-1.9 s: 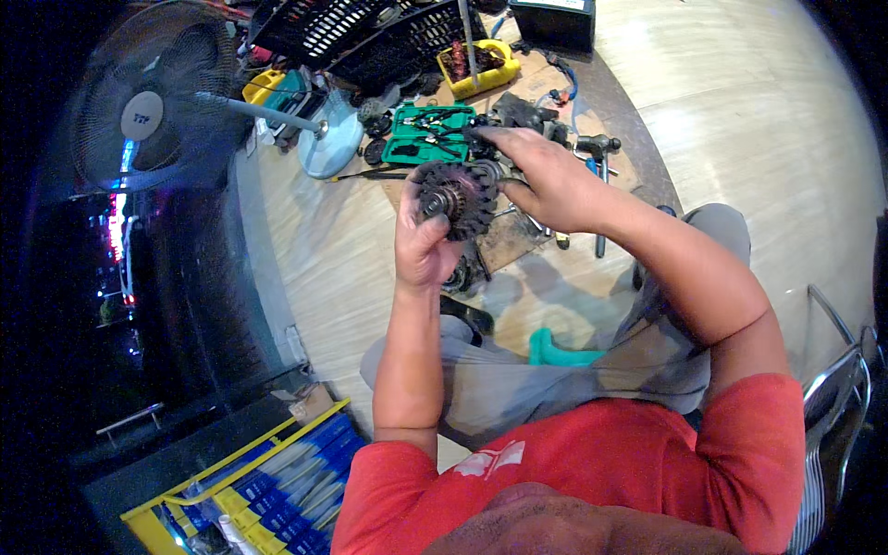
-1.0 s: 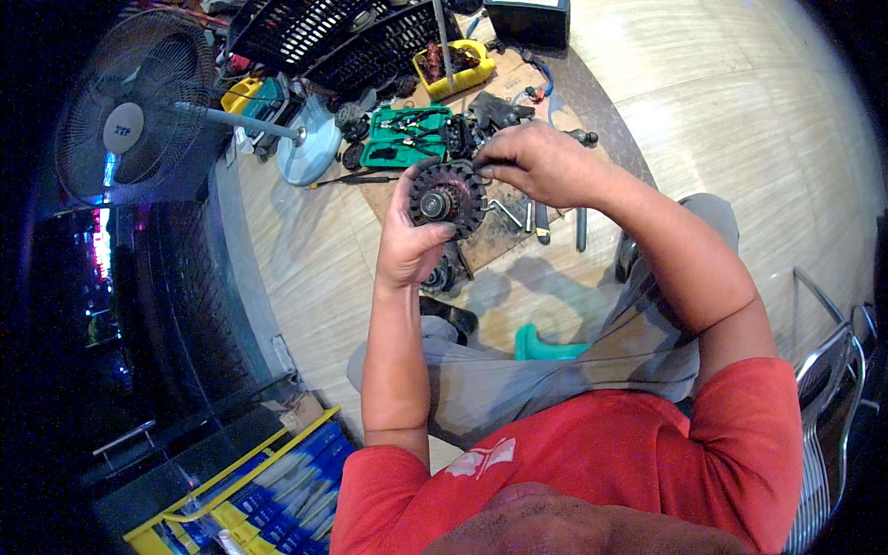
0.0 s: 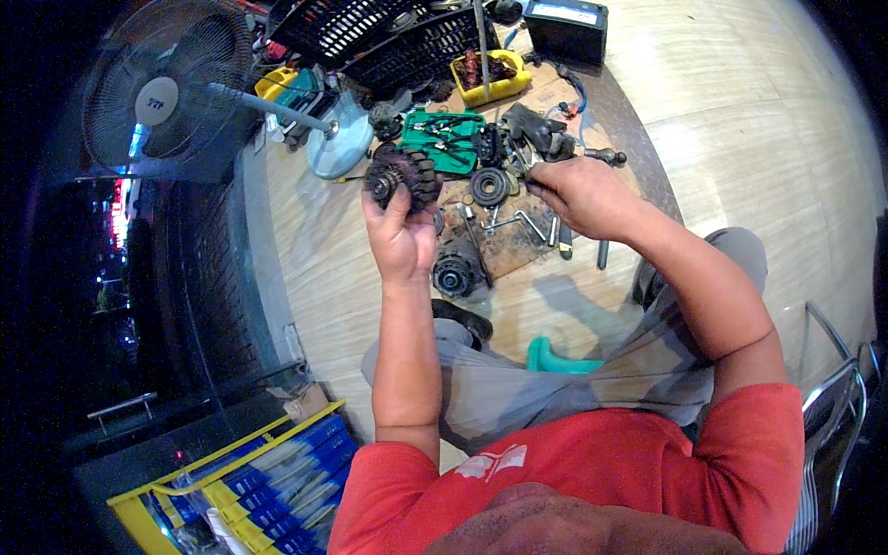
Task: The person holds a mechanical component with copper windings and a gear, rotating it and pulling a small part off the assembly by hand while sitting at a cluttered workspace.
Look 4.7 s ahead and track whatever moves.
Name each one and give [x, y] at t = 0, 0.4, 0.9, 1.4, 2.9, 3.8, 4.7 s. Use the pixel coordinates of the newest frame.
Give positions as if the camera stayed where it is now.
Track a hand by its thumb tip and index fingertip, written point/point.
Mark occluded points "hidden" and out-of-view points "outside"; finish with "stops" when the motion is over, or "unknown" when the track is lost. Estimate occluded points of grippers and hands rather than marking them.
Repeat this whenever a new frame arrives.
dark motor armature with copper windings: [402, 178] [385, 184] [384, 187] [469, 198] [397, 188] [330, 208] [462, 211]
left hand: [400, 188]/[384, 164] [378, 192]/[366, 167] [375, 198]/[373, 168] [481, 225]/[450, 164] [376, 189]/[384, 169] [306, 217]/[314, 194] [464, 231]/[448, 177]
right hand: [538, 192]/[543, 186] [551, 167]/[559, 164] [568, 177]/[569, 152] [518, 221]/[507, 191] [528, 188]/[522, 178] [580, 141]/[569, 134] [496, 215]/[472, 184]

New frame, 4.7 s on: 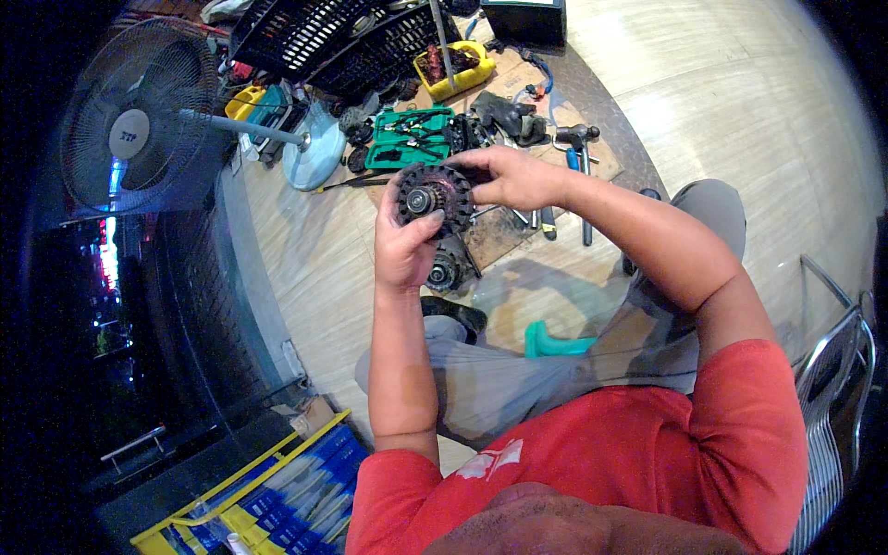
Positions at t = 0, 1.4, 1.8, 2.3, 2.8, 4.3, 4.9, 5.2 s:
dark motor armature with copper windings: [433, 200] [424, 197] [425, 195] [415, 189] [396, 191] [446, 196] [433, 191] [398, 188]
left hand: [436, 218]/[415, 168] [366, 192]/[403, 166] [364, 192]/[402, 165] [378, 182]/[396, 166] [356, 191]/[377, 167] [432, 202]/[433, 162] [418, 188]/[417, 165] [369, 188]/[384, 168]
right hand: [468, 201]/[441, 173] [482, 199]/[478, 175] [481, 196]/[485, 186] [488, 197]/[493, 189] [488, 180]/[496, 174] [488, 182]/[477, 165] [487, 171]/[477, 156] [489, 187]/[488, 178]

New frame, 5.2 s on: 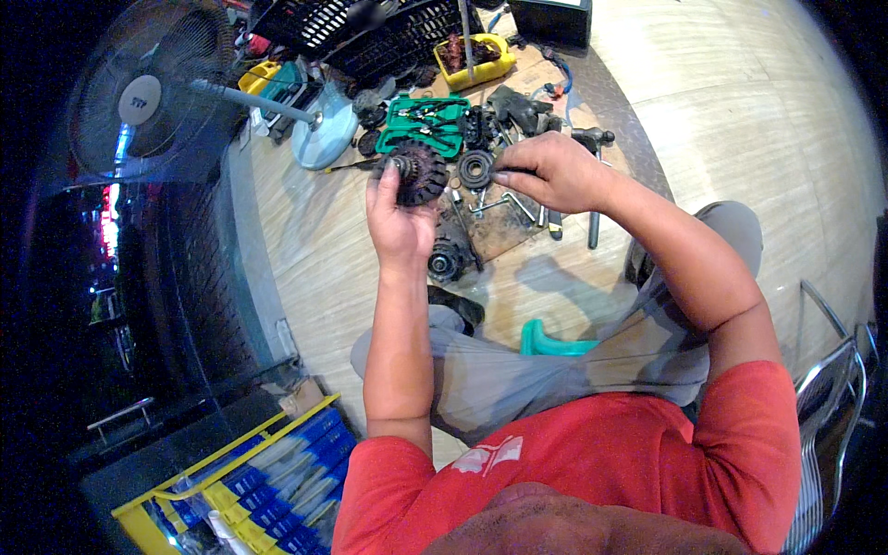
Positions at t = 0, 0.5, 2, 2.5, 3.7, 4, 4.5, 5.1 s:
dark motor armature with copper windings: [412, 172] [363, 180] [434, 156] [349, 180] [465, 182] [458, 187] [410, 176] [337, 180]
left hand: [383, 170]/[400, 151] [325, 185]/[340, 161] [397, 155]/[412, 132] [308, 192]/[323, 163] [437, 176]/[455, 148] [436, 183]/[449, 150] [382, 170]/[392, 153] [304, 193]/[315, 165]
right hand: [506, 180]/[505, 171] [523, 148]/[525, 142] [488, 162]/[488, 154] [558, 100]/[551, 93] [496, 178]/[467, 151] [500, 175]/[490, 166] [500, 180]/[498, 174] [537, 120]/[539, 113]

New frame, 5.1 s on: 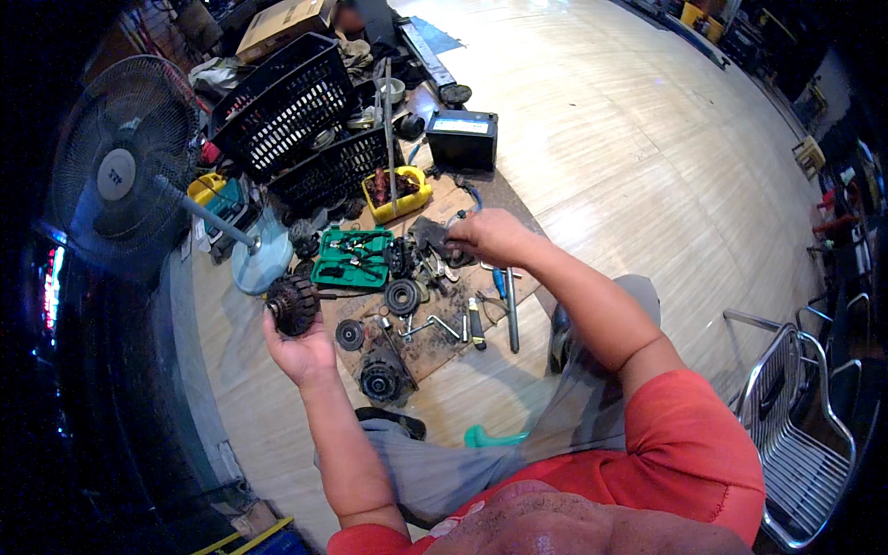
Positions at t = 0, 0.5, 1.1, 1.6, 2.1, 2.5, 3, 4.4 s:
dark motor armature with copper windings: [293, 304] [337, 302] [386, 292] [381, 297] [378, 297] [337, 297] [302, 304] [359, 303]
left hand: [265, 312]/[274, 289] [321, 310]/[322, 282] [389, 302]/[372, 268] [376, 305]/[365, 271] [378, 297]/[362, 276] [320, 293]/[324, 279] [282, 307]/[287, 285] [338, 310]/[351, 285]
right hand: [453, 248]/[455, 242] [519, 230]/[507, 208] [425, 304]/[400, 268] [424, 286]/[411, 279] [430, 282]/[420, 276] [431, 304]/[434, 299] [475, 226]/[473, 222] [465, 272]/[460, 269]

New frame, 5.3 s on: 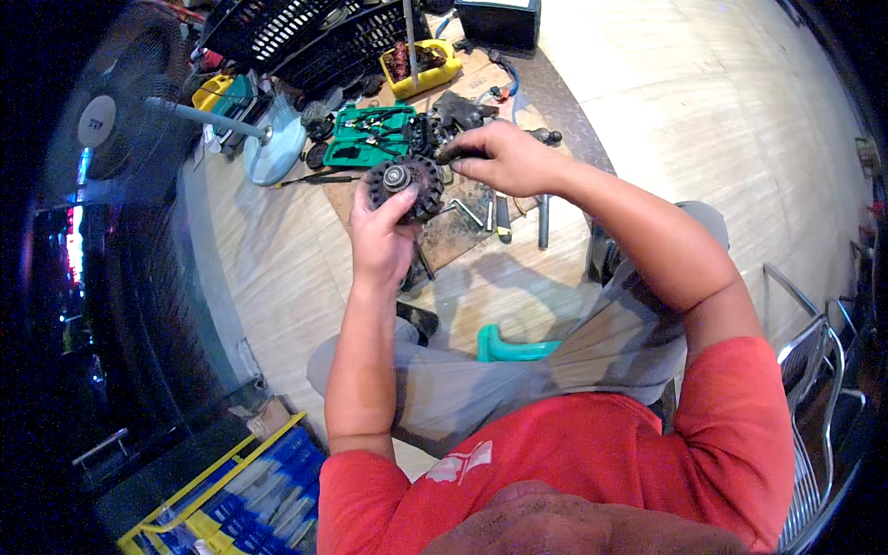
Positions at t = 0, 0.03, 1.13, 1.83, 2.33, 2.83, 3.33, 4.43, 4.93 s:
dark motor armature with copper windings: [404, 187] [401, 188] [393, 188] [407, 193] [419, 193] [371, 184] [366, 193] [369, 191] [341, 187]
left hand: [410, 192]/[395, 165] [404, 189]/[392, 165] [378, 189]/[381, 166] [406, 199]/[399, 161] [436, 205]/[406, 167] [352, 185]/[364, 163] [336, 203]/[360, 167] [364, 181]/[358, 167] [317, 192]/[321, 163]
right hand: [457, 170]/[442, 158] [456, 173]/[443, 162] [525, 148]/[499, 104] [484, 148]/[482, 139] [469, 192]/[456, 170] [475, 203]/[490, 195] [520, 99]/[518, 95] [464, 213]/[465, 208] [487, 132]/[491, 126]

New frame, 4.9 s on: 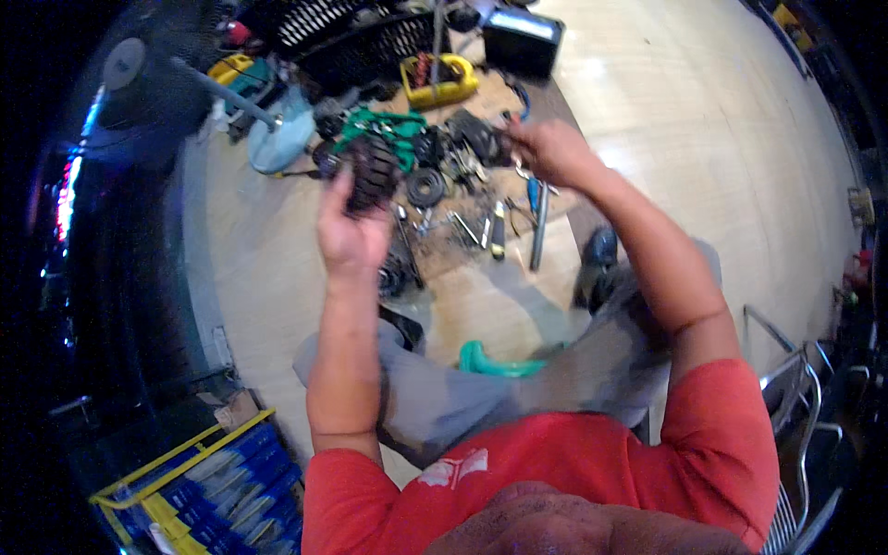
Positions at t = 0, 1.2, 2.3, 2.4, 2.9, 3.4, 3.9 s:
dark motor armature with copper windings: [366, 172] [433, 200] [385, 175] [392, 176] [406, 178] [408, 188] [447, 204]
left hand: [343, 173]/[351, 146] [437, 204]/[429, 172] [373, 179]/[376, 149] [383, 181]/[384, 150] [387, 181]/[392, 150] [374, 191]/[395, 160] [450, 211]/[441, 171]
right hand: [511, 147]/[514, 141] [479, 193]/[478, 185] [504, 213]/[497, 180] [500, 222]/[485, 179] [497, 164]/[497, 161] [557, 144]/[547, 121] [483, 207]/[460, 173]

